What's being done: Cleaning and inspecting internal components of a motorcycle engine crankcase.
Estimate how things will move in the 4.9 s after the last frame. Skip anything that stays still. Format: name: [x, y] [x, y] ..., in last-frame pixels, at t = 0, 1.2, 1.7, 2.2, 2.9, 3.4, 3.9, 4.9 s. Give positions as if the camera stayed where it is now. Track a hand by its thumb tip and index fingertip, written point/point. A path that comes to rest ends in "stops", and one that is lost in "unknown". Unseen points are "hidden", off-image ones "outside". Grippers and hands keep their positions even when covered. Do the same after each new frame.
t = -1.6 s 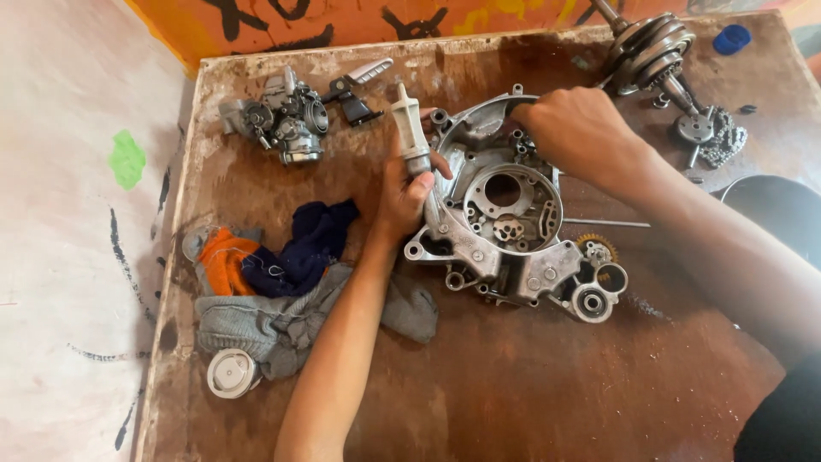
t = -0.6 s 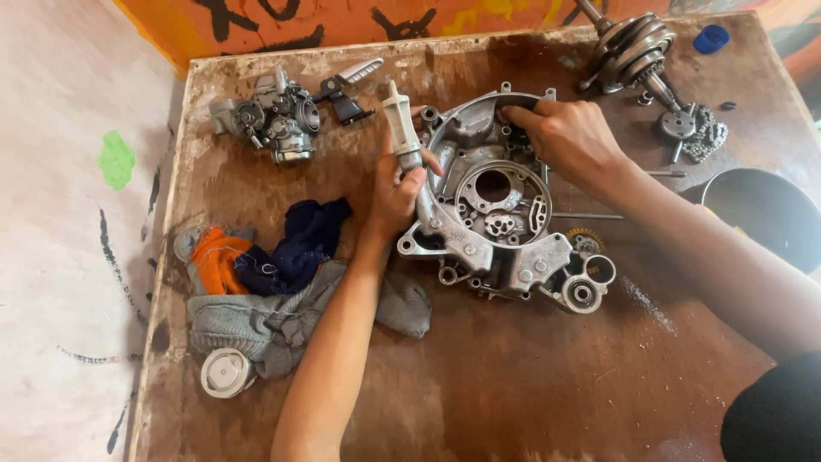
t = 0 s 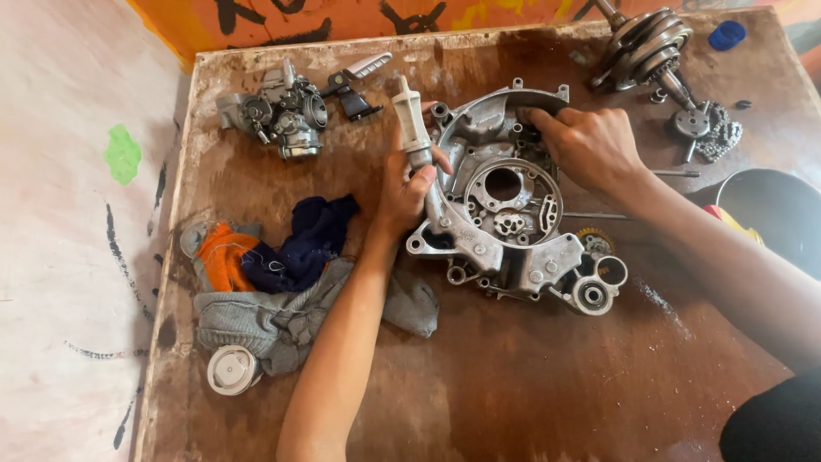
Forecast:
right hand: [543, 127]/[534, 114] [542, 97]/[555, 91] [530, 95]/[541, 88] [542, 101]/[562, 90] [526, 113]/[551, 96] [539, 112]/[532, 106] [527, 122]/[520, 116] [528, 125]/[520, 123]

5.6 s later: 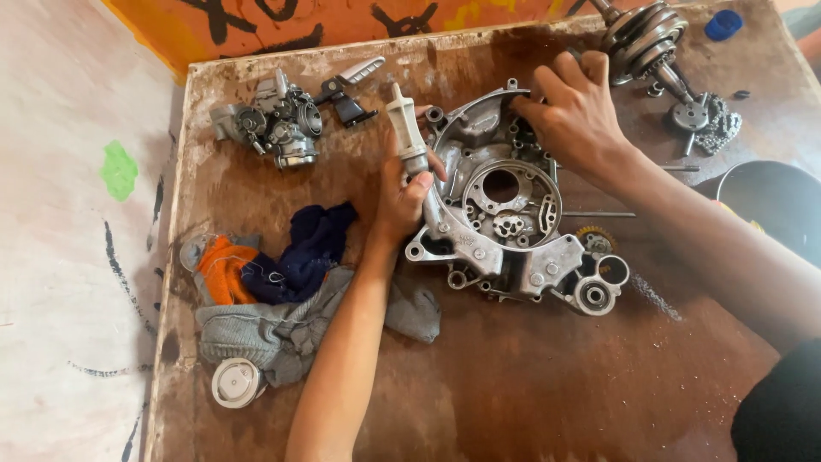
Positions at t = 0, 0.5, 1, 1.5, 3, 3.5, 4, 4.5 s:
silver engine crankcase half: [499, 207] [499, 207] [500, 205] [499, 206] [495, 209] [497, 208] [504, 198] [505, 191]
small dark piece of sandpaper: hidden hidden hidden hidden hidden [671, 106] [711, 153] [739, 186]
right hand: [528, 109]/[520, 106] [526, 122]/[519, 119] [517, 117]/[508, 120] [533, 123]/[520, 123] [518, 123]/[529, 124] [694, 109]/[683, 99] [738, 218]/[730, 205] [752, 192]/[755, 185]

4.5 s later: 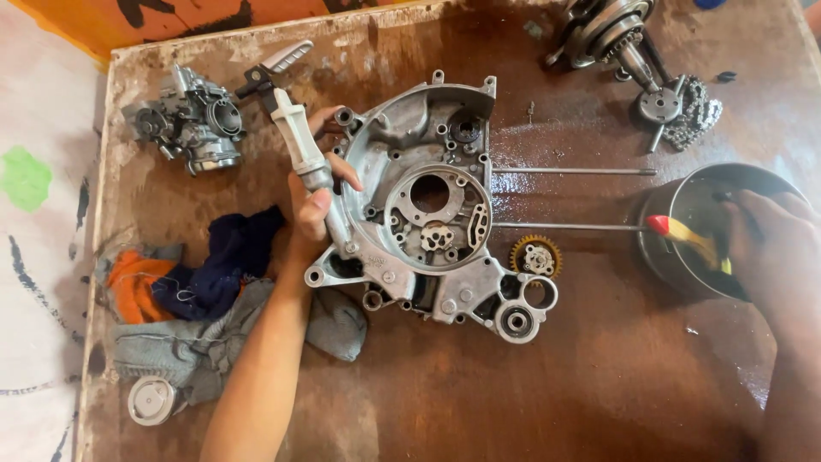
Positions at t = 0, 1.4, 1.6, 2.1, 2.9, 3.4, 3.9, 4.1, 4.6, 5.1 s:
silver engine crankcase half: [426, 213] [421, 219] [420, 217] [405, 224] stops
small dark piece of sandpaper: [722, 198] [514, 160] hidden hidden hidden hidden hidden hidden hidden hidden
left hand: [326, 196]/[332, 116] [316, 196]/[328, 115] [315, 190]/[323, 114] [309, 196]/[322, 118] stops
right hand: [736, 206]/[741, 197] [539, 176]/[542, 155] [473, 126]/[464, 118] [468, 110]/[470, 101] [481, 128]/[472, 125] [470, 122]/[481, 120] [474, 128]/[457, 116] [465, 127]/[446, 116] [474, 122]/[478, 119] [466, 122]/[477, 124]

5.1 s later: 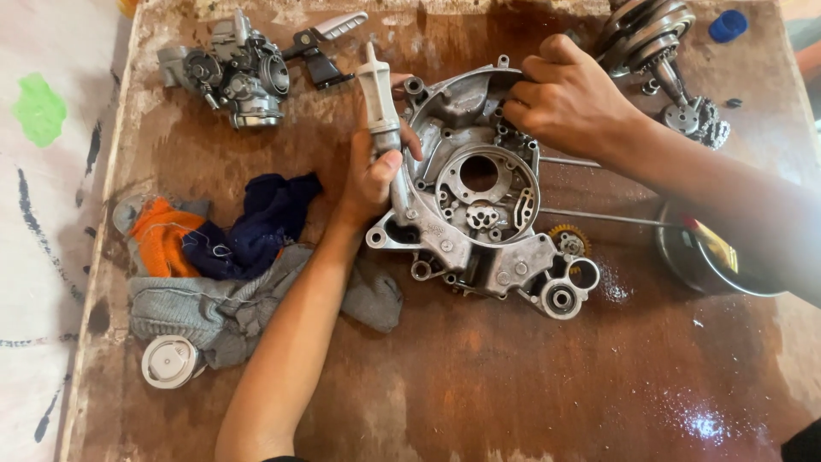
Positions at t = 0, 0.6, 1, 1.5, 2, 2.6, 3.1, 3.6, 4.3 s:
small dark piece of sandpaper: hidden hidden hidden hidden [518, 120] [515, 103] [530, 115] [515, 99] hidden
right hand: [525, 108]/[539, 110] [532, 109]/[532, 109] [532, 112]/[521, 106] [527, 119]/[512, 114] [542, 137]/[532, 130] [538, 126]/[519, 99] [557, 140]/[527, 112] [540, 84]/[533, 79] [503, 85]/[513, 79]

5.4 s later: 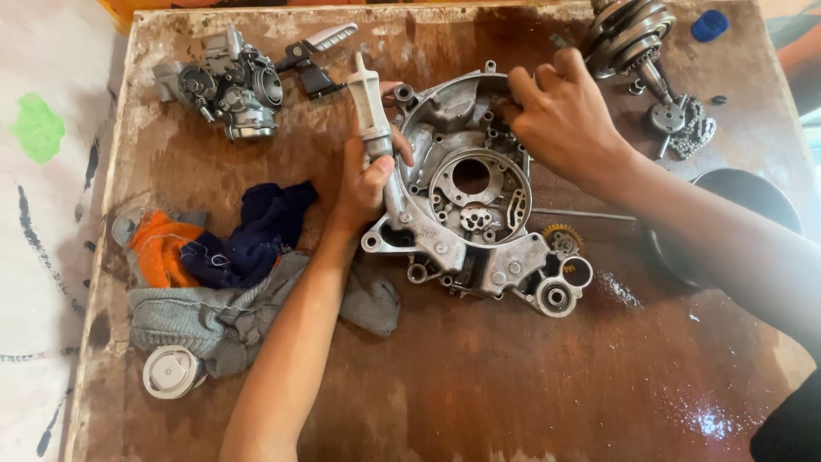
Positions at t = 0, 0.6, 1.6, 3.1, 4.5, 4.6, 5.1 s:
left hand: [389, 161]/[393, 95] [390, 161]/[396, 102] [387, 160]/[389, 93] [385, 160]/[393, 98] [370, 169]/[354, 94] [369, 169]/[354, 94] [374, 165]/[363, 97]
right hand: [519, 114]/[505, 100] [519, 126]/[501, 112] [516, 134]/[496, 121] [526, 128]/[500, 113] [676, 227]/[677, 228] [676, 221]/[685, 226] [666, 223]/[675, 227]

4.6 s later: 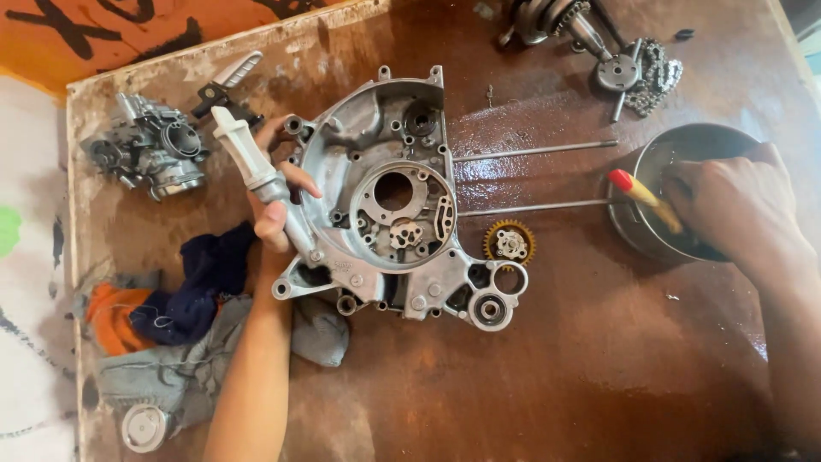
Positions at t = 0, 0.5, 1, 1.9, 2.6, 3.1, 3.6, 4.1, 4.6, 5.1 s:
silver engine crankcase half: [393, 212] [392, 211] [393, 213] [398, 209] [377, 232] [365, 234] [371, 233] [374, 233] [376, 231] [364, 236]
small dark piece of sandpaper: hidden hidden hidden [730, 173] hidden hidden [399, 107] [395, 112] [396, 96] [405, 116]
left hand: [277, 208]/[266, 124] [277, 206]/[274, 125] [277, 207]/[278, 125] [281, 204]/[283, 117] [277, 210]/[273, 134] [274, 213]/[270, 132] [273, 212]/[276, 131] [278, 211]/[278, 131] [279, 211]/[284, 136] [268, 217]/[283, 146]
right hand: [668, 185]/[683, 187] [664, 184]/[678, 186] [661, 184]/[680, 193] [735, 158]/[733, 164] [430, 118]/[412, 111] [439, 124]/[427, 117] [427, 136]/[398, 114] [427, 126]/[399, 106] [440, 108]/[404, 93] [433, 125]/[399, 112]

